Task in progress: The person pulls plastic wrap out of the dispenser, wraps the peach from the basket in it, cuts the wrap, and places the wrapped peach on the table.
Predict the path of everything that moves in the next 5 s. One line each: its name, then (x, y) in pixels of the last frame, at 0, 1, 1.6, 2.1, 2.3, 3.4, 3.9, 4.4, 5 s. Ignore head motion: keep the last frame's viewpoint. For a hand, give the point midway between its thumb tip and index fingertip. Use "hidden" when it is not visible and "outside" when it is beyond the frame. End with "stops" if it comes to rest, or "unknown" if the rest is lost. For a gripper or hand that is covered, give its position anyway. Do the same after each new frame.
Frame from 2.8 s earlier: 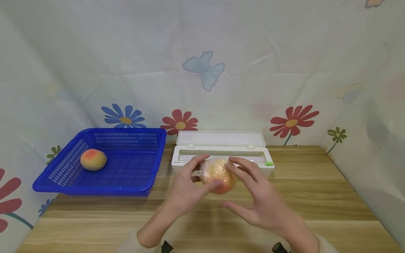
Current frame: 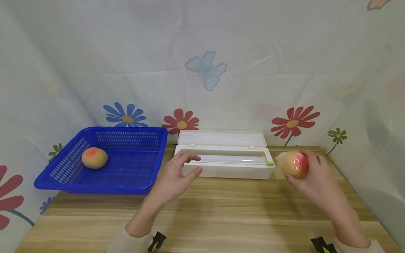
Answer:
yellow-red peach: (294, 165) (318, 178) (318, 179) (321, 179) stops
clear plastic wrap sheet: hidden hidden hidden hidden hidden (222, 162) (222, 160) (223, 157) (223, 153)
left hand: (204, 163) (204, 169) (201, 166) (199, 162) (199, 161) (193, 160) (192, 158) (192, 154) (192, 149)
right hand: (294, 164) (320, 171) (318, 169) (288, 161) (269, 160) (257, 164) (258, 160) (259, 156) (259, 151)

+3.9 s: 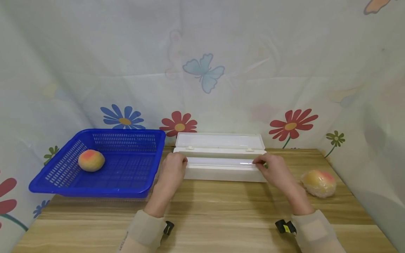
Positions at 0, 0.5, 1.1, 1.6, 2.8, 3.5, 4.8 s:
clear plastic wrap sheet: (220, 162) (221, 159) (221, 156) (221, 154) (223, 150) (225, 148) (227, 149)
left hand: (190, 161) (190, 157) (190, 152) (189, 148) (186, 140) (184, 137) (180, 139)
right hand: (257, 163) (257, 158) (257, 153) (259, 150) (268, 143) (273, 141) (283, 144)

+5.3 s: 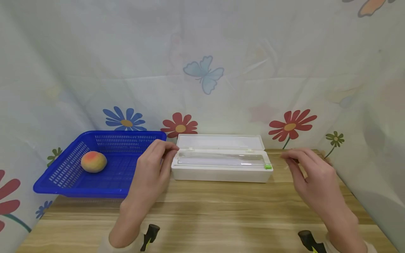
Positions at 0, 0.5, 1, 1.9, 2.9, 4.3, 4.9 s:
clear plastic wrap sheet: (227, 157) (225, 173) (224, 190) (223, 197) stops
left hand: (180, 150) (183, 173) (187, 198) (184, 222) (185, 229) (188, 229) (174, 188)
right hand: (283, 157) (276, 184) (274, 207) (268, 224) (271, 228) (270, 231) (270, 222)

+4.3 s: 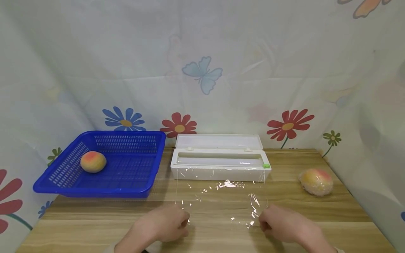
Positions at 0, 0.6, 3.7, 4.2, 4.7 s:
yellow-red peach: (93, 162) (93, 162) (99, 172) (101, 168) (103, 164)
left hand: (188, 228) (173, 187) (101, 162) unknown
right hand: (268, 229) (268, 220) (268, 212) stops

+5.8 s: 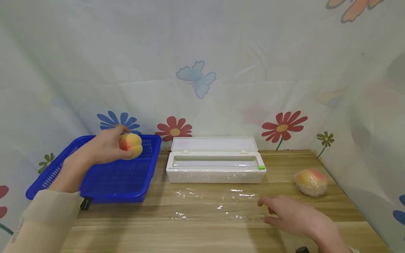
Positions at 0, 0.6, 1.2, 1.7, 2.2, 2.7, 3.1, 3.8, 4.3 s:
yellow-red peach: (130, 145) (171, 165) (208, 195) (217, 205) (219, 206) (217, 205) (217, 205) (217, 205) (218, 200)
clear plastic wrap sheet: (216, 200) (216, 200) (216, 200) (216, 200) (216, 200) (216, 200) (213, 192) (213, 191) (212, 187)
left hand: (137, 143) (177, 165) (212, 192) (223, 201) (226, 201) (205, 208) (193, 215) (195, 208) (195, 206)
right hand: (262, 212) (255, 212) (247, 211) (243, 212) (234, 202) (229, 203) (244, 219) (245, 219) (248, 214)

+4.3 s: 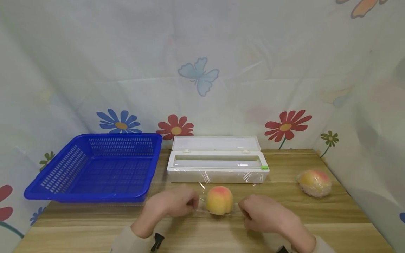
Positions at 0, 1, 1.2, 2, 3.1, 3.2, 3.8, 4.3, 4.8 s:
yellow-red peach: (220, 200) (220, 186) (221, 185) (222, 181) (222, 179) (221, 179) (219, 177) (220, 172) (221, 170)
clear plastic wrap sheet: (218, 193) (221, 186) (222, 185) (223, 181) (224, 178) (223, 178) (220, 177) (219, 171) (220, 168)
left hand: (197, 206) (207, 181) (206, 180) (209, 176) (210, 172) (209, 171) (207, 168) (219, 174) (223, 173)
right hand: (251, 215) (248, 184) (249, 179) (249, 172) (230, 180) (227, 179) (223, 177) (226, 169) (226, 166)

